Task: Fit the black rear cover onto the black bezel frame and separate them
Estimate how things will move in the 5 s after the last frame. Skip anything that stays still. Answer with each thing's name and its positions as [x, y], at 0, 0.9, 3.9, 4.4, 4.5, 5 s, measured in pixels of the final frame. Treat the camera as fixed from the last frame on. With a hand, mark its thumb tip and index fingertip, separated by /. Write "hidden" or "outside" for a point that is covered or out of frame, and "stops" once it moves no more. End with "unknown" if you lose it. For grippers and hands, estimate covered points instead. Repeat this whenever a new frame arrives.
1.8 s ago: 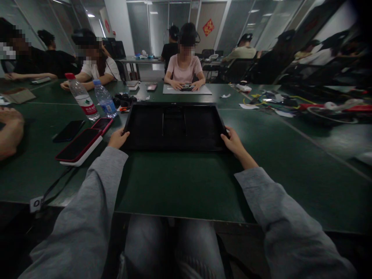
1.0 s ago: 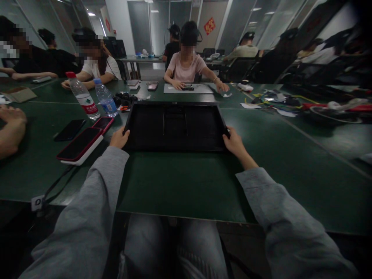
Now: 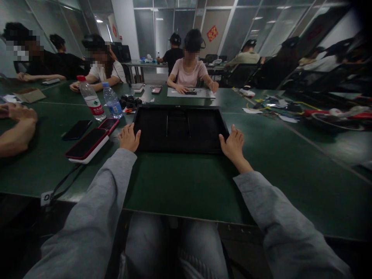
black rear cover: [179, 131] [178, 130] [298, 138] stops
black rectangular bezel frame: [179, 130] [179, 129] [296, 101] [219, 107] [192, 117] [178, 129]
left hand: [140, 131]/[135, 124] [134, 131]/[132, 128] [132, 130]/[132, 131] [132, 128]/[127, 125] [135, 128]/[127, 125] [133, 133]/[133, 136]
right hand: [221, 135]/[233, 125] [222, 137]/[229, 130] [285, 136]/[317, 126] [254, 130]/[281, 115] [246, 129]/[266, 115] [222, 141]/[224, 135]

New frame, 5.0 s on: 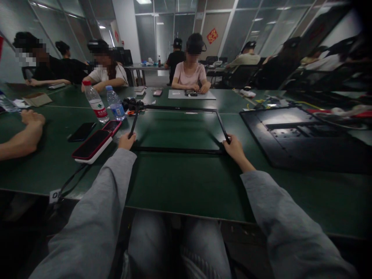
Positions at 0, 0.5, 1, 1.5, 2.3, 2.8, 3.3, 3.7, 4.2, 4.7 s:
black rectangular bezel frame: [180, 129] [180, 132] [180, 136] [180, 137] [179, 136] [179, 132] [181, 123] [180, 133] stops
left hand: [135, 134]/[135, 137] [136, 137]/[135, 138] [137, 138]/[135, 137] [137, 139]/[135, 137] [137, 138]/[136, 137] [136, 136]/[135, 134] [132, 131]/[130, 125] [135, 137]/[135, 134] [136, 138]/[137, 136] [137, 138]/[136, 136]

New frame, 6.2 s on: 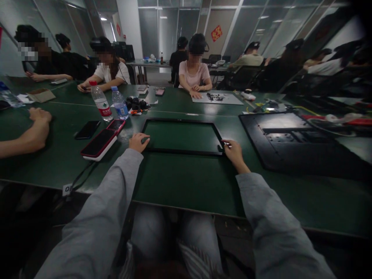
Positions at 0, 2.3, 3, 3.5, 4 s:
black rear cover: [296, 143] hidden [185, 130] [185, 130] [184, 132]
black rectangular bezel frame: [182, 137] [189, 114] [187, 123] [184, 129] [184, 132]
left hand: [148, 139]/[149, 137] [152, 140]/[146, 140] [152, 143]/[147, 141] [155, 148]/[149, 144] [156, 151]/[150, 148]

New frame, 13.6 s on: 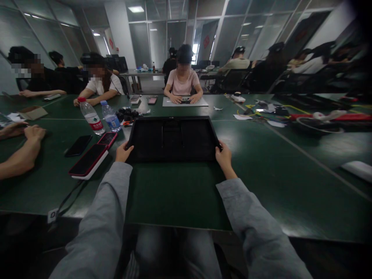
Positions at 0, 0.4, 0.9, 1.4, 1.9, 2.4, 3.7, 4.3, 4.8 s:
right hand: [217, 147]/[218, 140] [217, 146]/[218, 139] [216, 145]/[217, 139] [216, 145]/[217, 139] [216, 146]/[217, 139] [210, 141]/[212, 135] [221, 138]/[217, 137] [220, 140]/[219, 136] [219, 142]/[217, 134]

